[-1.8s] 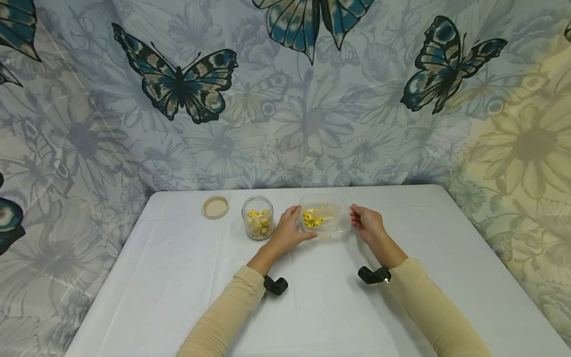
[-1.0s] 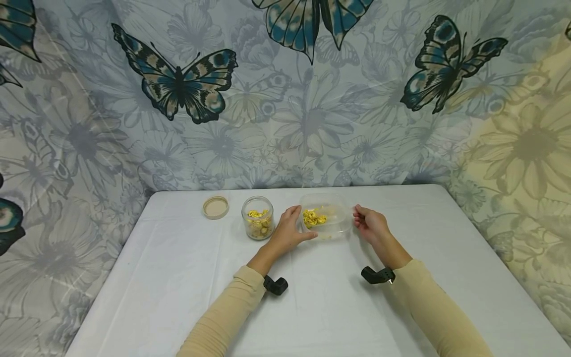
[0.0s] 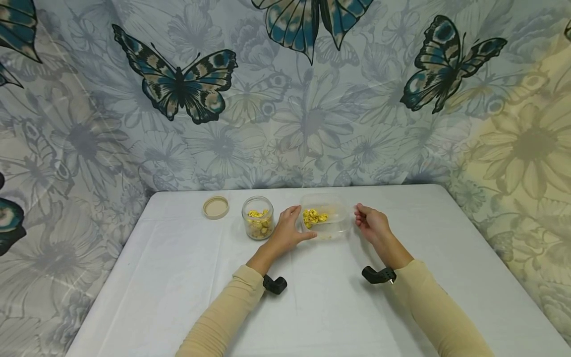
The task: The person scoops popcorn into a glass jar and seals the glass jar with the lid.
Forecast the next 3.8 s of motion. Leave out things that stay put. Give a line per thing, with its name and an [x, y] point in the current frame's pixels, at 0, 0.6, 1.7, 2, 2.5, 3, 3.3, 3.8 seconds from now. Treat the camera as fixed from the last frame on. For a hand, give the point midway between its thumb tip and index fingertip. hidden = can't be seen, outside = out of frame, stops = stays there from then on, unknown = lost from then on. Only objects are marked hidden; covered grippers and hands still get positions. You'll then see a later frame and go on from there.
clear plastic scoop: [329, 214] [329, 212] [329, 209] [328, 206] [323, 196] [317, 188] [310, 187] [301, 189]
right hand: [366, 205] [367, 204] [368, 199] [366, 195] [362, 187] [356, 176] [349, 174] [339, 176]

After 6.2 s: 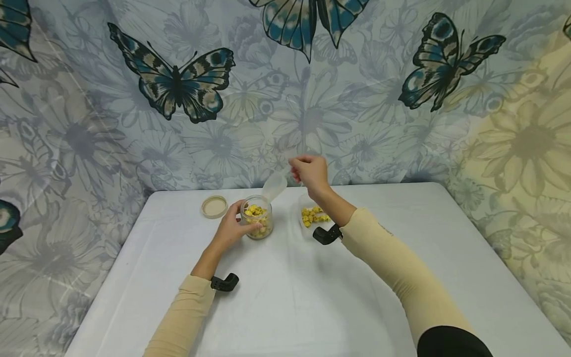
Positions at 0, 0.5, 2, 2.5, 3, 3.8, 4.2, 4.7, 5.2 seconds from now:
clear plastic scoop: [276, 184] [281, 184] [287, 186] [302, 186] [316, 192] [325, 205] [324, 210] stops
right hand: [297, 161] [307, 163] [319, 168] [337, 172] [352, 180] [360, 193] [360, 198] [360, 200] [365, 200]

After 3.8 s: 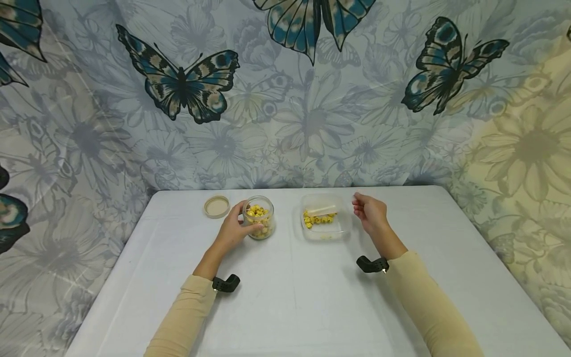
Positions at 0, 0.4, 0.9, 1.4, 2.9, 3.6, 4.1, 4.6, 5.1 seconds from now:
left hand: [263, 212] [263, 212] [263, 212] [263, 212] [261, 216] [261, 216] [260, 217] [259, 217] [239, 206]
right hand: [363, 195] [362, 199] [362, 202] [367, 201] [322, 191] [282, 204] [272, 211] [268, 209] [266, 210]

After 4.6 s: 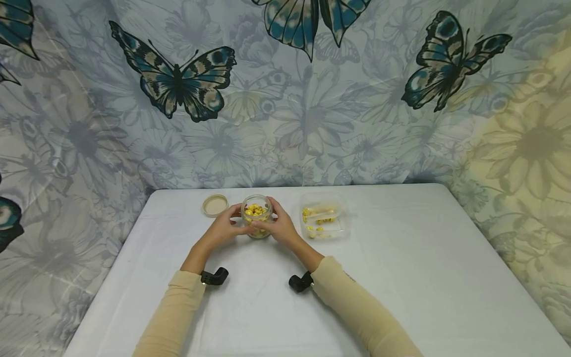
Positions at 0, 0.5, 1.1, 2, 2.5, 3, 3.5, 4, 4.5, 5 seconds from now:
round beige jar lid: [215, 205] [215, 205] [216, 205] [218, 207] [225, 207] [225, 206] [230, 198] [251, 199] [257, 202] [258, 207]
left hand: [257, 216] [237, 205] [221, 203] [223, 207] [232, 207] [233, 206] [241, 197] [263, 199] [270, 203] [269, 208]

